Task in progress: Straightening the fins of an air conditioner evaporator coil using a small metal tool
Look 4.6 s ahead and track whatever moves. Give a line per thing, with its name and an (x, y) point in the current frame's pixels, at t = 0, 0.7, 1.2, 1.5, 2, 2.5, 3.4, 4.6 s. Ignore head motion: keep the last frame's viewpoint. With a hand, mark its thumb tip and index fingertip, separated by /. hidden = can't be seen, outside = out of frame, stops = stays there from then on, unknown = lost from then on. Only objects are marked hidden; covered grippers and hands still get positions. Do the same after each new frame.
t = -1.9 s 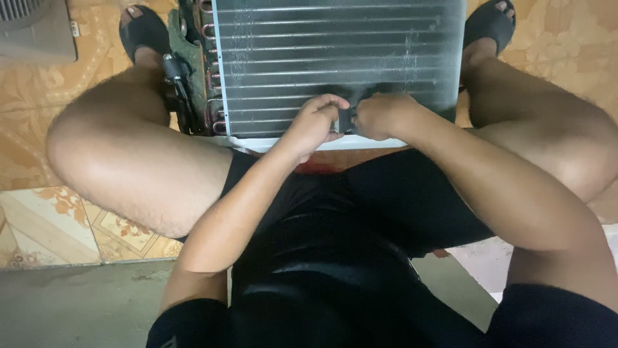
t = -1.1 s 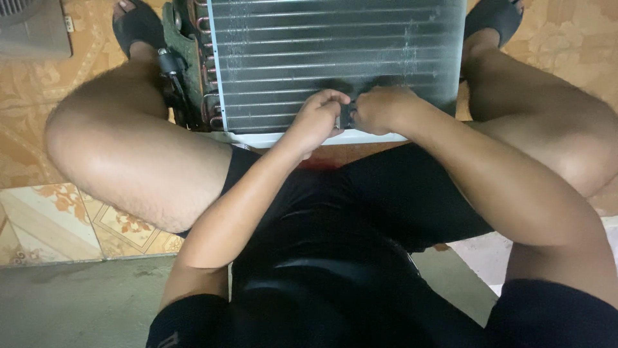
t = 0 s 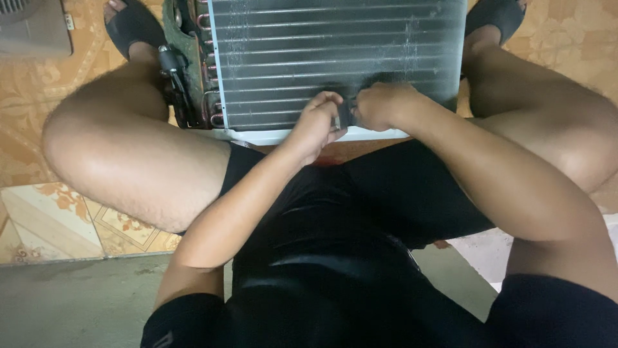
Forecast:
right hand: (367, 111)/(375, 121) (366, 109)/(374, 118) (363, 99)/(377, 109) (363, 99)/(377, 109) (359, 100)/(379, 112) (365, 105)/(379, 115) (363, 102)/(377, 112) (363, 107)/(377, 118)

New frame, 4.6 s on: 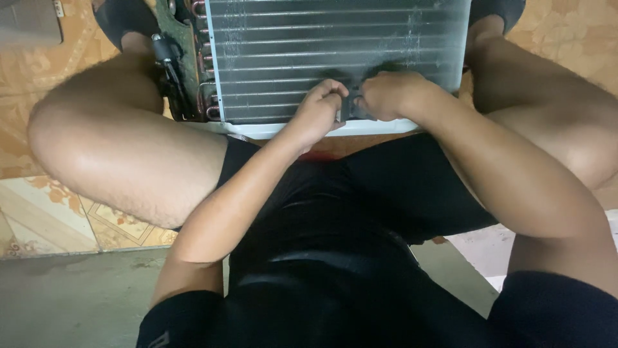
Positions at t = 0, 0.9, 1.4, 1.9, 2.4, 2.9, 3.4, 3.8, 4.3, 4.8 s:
left hand: (336, 103)/(348, 95) (335, 107)/(347, 102) (335, 105)/(349, 102) (336, 106)/(347, 100) (341, 103)/(345, 94) (343, 97)/(346, 94) (342, 101)/(345, 98) (343, 101)/(346, 98) (345, 106)/(350, 101) (334, 100)/(335, 90)
right hand: (365, 101)/(379, 112) (361, 103)/(379, 116) (364, 104)/(379, 114) (364, 103)/(379, 114) (359, 101)/(377, 113) (360, 101)/(378, 115) (361, 105)/(379, 115) (361, 107)/(372, 116) (364, 106)/(357, 112) (353, 99)/(348, 103)

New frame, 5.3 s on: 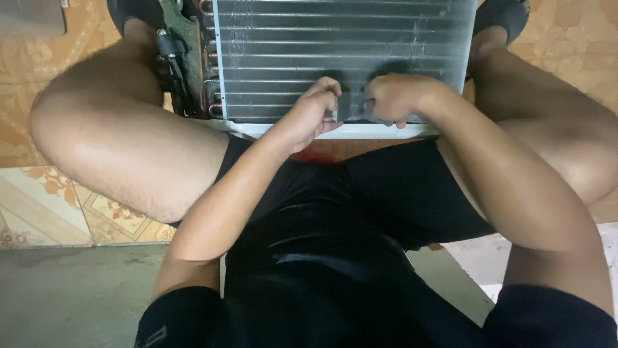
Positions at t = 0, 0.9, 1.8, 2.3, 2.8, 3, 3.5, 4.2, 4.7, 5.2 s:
right hand: (379, 109)/(380, 114) (368, 105)/(375, 116) (372, 111)/(375, 116) (374, 106)/(374, 114) (374, 110)/(373, 122) (372, 111)/(374, 120) (372, 115)/(375, 124) (363, 105)/(366, 118) (369, 94)/(366, 101) (371, 91)/(383, 108)

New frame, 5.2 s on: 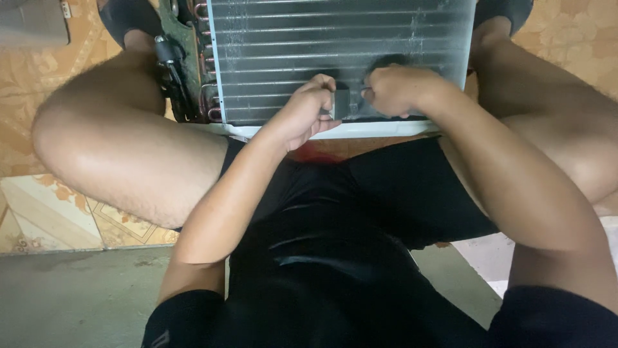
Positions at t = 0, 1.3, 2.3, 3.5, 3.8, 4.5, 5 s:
left hand: (328, 106)/(337, 90) (337, 112)/(343, 94) (342, 108)/(349, 93) (339, 108)/(347, 92) (338, 109)/(347, 94) (343, 109)/(351, 97) (341, 105)/(346, 92)
right hand: (368, 91)/(381, 108) (362, 101)/(369, 111) (366, 110)/(375, 123) (360, 105)/(371, 113) (362, 105)/(373, 115) (363, 109)/(372, 121) (365, 110)/(372, 122)

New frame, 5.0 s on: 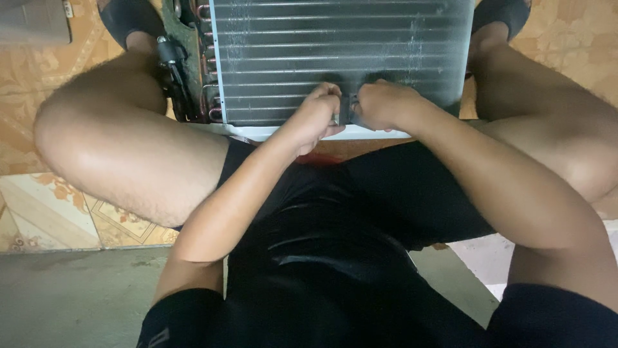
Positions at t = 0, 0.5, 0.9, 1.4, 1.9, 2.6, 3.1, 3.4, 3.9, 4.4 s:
left hand: (340, 108)/(346, 95) (339, 112)/(346, 99) (339, 114)/(345, 97) (339, 113)/(346, 97) (341, 116)/(346, 101) (342, 111)/(347, 106) (340, 112)/(344, 106) (341, 113)/(348, 108) (344, 109)/(349, 102) (343, 109)/(349, 103)

